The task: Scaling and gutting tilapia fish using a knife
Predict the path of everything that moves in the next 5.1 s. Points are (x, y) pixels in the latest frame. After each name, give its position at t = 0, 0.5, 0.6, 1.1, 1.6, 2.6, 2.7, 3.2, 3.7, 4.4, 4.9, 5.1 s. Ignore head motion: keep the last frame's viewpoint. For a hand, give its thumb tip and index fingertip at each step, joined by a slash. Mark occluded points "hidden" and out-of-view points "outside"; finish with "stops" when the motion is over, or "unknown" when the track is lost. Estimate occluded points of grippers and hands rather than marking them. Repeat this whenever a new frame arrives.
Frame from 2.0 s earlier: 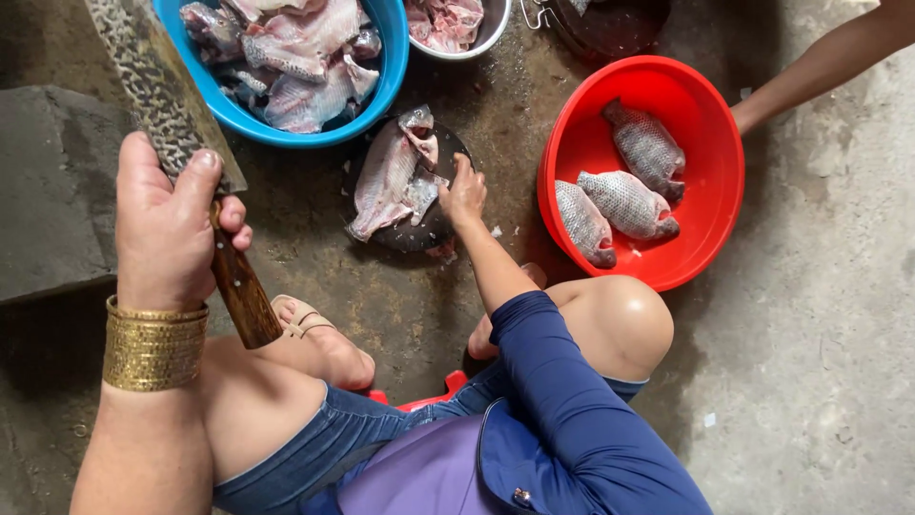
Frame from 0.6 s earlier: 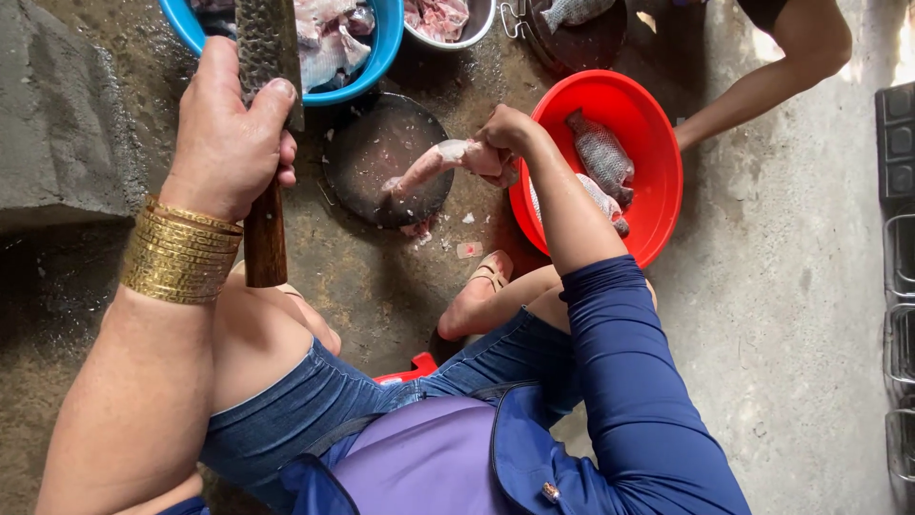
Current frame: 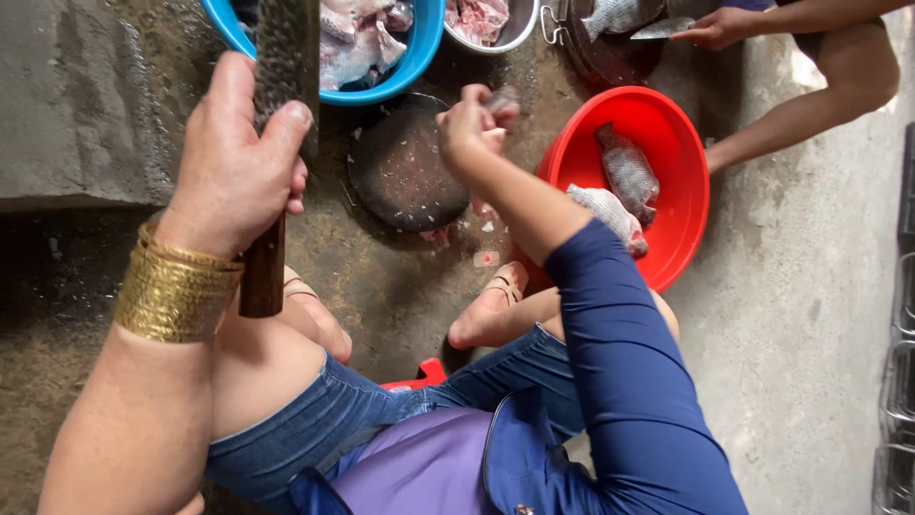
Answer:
wooden-handled knife: (280, 122) (256, 120) (256, 112) (301, 105) (340, 105) (399, 146) (367, 153) (412, 164) (423, 142) (421, 143) (411, 149) (394, 151)
skinned pink tilapia: (497, 109) (401, 160) (398, 159) (394, 161) (384, 161) (423, 158) (424, 157) (431, 153) (443, 153) stops
left hand: (299, 108)/(274, 101) (276, 115)/(252, 112) (277, 110)/(253, 106) (313, 114)/(294, 107) (348, 114)/(335, 107) (403, 159)/(404, 149) (410, 166)/(415, 154) (437, 190)/(434, 164) (443, 156)/(443, 157) (440, 160)/(445, 161) (427, 174)/(432, 163) (417, 161)/(417, 160)
right hand: (501, 135)/(479, 123) (392, 198)/(386, 183) (422, 196)/(444, 188) (417, 172)/(454, 166) (399, 183)/(451, 163) (436, 187)/(480, 179) (434, 190)/(471, 188) (445, 189)/(469, 190) (450, 188)/(470, 189) (456, 183)/(471, 184) stops

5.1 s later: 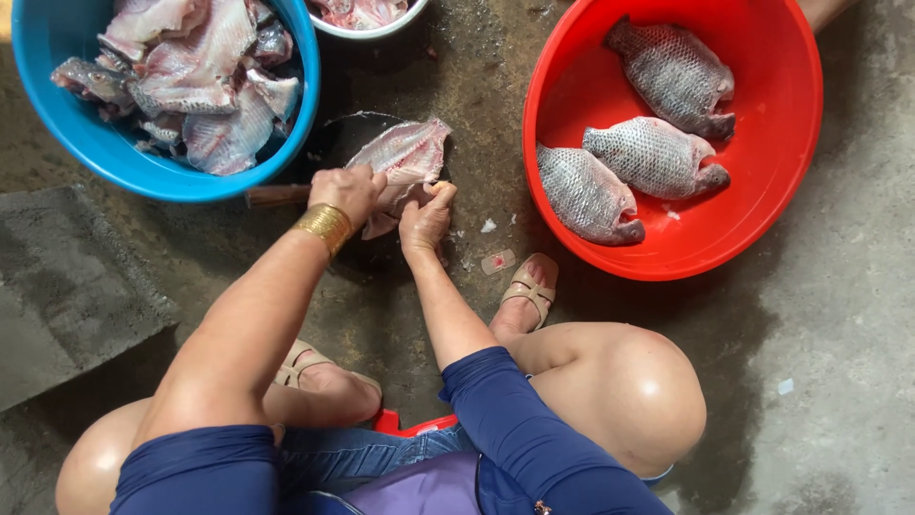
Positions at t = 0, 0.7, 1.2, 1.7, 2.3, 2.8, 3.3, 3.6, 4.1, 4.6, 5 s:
wooden-handled knife: (343, 192) (352, 244) (373, 270) (372, 252) (377, 247) (385, 243) (392, 237) (370, 264) (391, 234) (392, 253) (392, 242)
skinned pink tilapia: (395, 164) (384, 165) (390, 177) (394, 176) (379, 167) (383, 167) (384, 172) (369, 193) (381, 170) stops
left hand: (372, 191)/(374, 187) (359, 230)/(363, 221) (369, 281)/(375, 272) (367, 265)/(374, 257) (370, 257)/(372, 249) (378, 256)/(379, 250) (381, 250)/(384, 246) (362, 268)/(366, 265) (381, 249)/(386, 244) (381, 268)/(384, 264) (386, 252)/(389, 247)
right hand: (420, 203)/(435, 192) (418, 198)/(437, 185) (431, 204)/(445, 193) (434, 209)/(448, 191) (420, 197)/(430, 172) (424, 192)/(432, 170) (422, 205)/(432, 182) (423, 212)/(430, 191) (419, 194)/(431, 179) (419, 205)/(426, 192) (417, 205)/(424, 195)

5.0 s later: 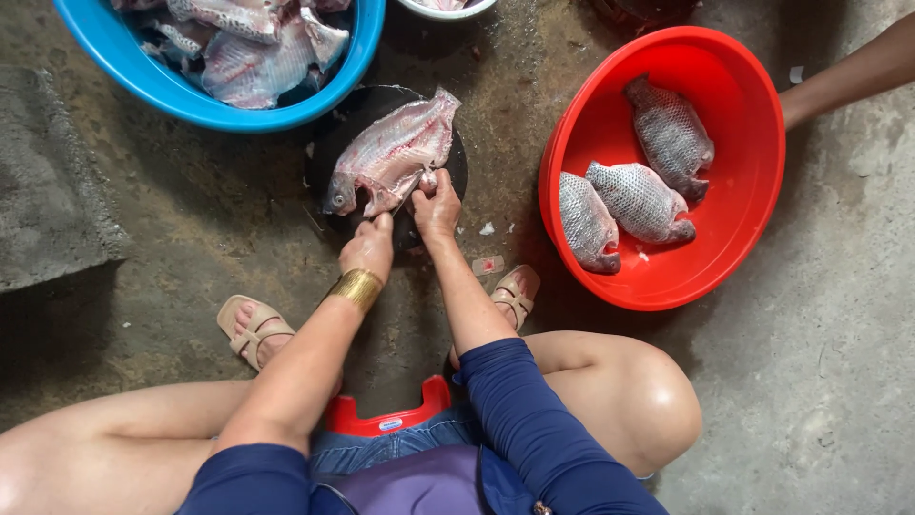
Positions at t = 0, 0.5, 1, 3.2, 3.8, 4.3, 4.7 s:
wooden-handled knife: (383, 222) (361, 249) (373, 229) (709, 400) (728, 416) (441, 259) (379, 245)
skinned pink tilapia: (392, 152) (376, 127) stops
small strip of fish flesh and skin: hidden (425, 215) (431, 220) (793, 441) (803, 458) (519, 214) (420, 172)
left hand: (376, 231)/(379, 227) (351, 266)/(356, 259) (370, 232)/(375, 228) (687, 418)/(697, 403) (694, 432)/(713, 419) (447, 285)/(456, 284) (369, 261)/(377, 246)
right hand: (419, 191)/(428, 183) (426, 215)/(444, 200) (431, 227)/(442, 204) (806, 410)/(849, 396) (659, 331)/(690, 312) (457, 215)/(482, 198) (434, 189)/(451, 179)

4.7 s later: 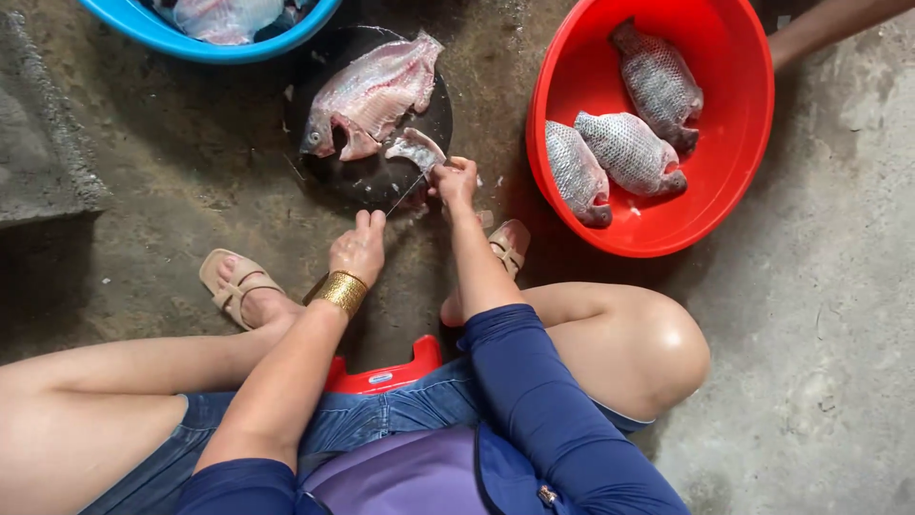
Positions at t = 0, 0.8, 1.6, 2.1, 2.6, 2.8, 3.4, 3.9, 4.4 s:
small strip of fish flesh and skin: (419, 150) (423, 152) (420, 154) (424, 168) (423, 174) (420, 176) (423, 180) (431, 180) (431, 185)
right hand: (434, 167)/(451, 158) (435, 176)/(453, 167) (437, 167)/(461, 138) (438, 179)/(456, 167) (436, 180)/(454, 169) (435, 181)/(453, 172) (444, 182)/(463, 173) (448, 186)/(469, 170) (447, 189)/(467, 167)

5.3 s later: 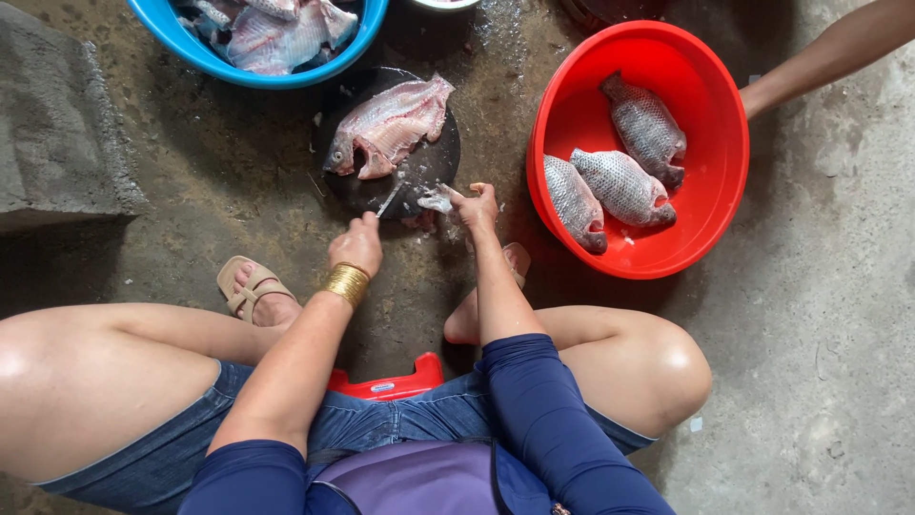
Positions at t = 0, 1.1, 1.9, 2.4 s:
wooden-handled knife: (372, 222) (392, 233) (406, 223) (382, 219)
left hand: (369, 237)/(374, 227) (392, 250)/(388, 240) (408, 236)/(404, 234) (375, 226)/(383, 219)

